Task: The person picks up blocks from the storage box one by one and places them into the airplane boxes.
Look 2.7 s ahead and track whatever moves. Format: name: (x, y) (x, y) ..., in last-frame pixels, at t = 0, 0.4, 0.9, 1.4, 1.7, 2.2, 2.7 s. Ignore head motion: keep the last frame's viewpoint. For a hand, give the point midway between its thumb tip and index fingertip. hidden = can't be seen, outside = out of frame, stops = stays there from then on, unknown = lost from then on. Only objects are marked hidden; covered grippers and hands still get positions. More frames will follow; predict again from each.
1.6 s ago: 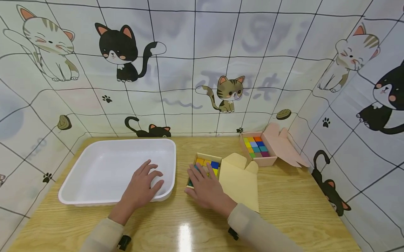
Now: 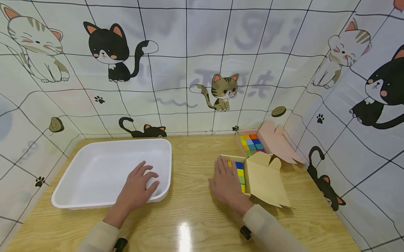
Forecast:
yellow cardboard box of colored blocks: (246, 176) (259, 178) (270, 176) (276, 175) (279, 176) stops
right hand: (215, 170) (227, 170) (239, 175) (245, 178) (248, 177) (253, 176) (252, 176)

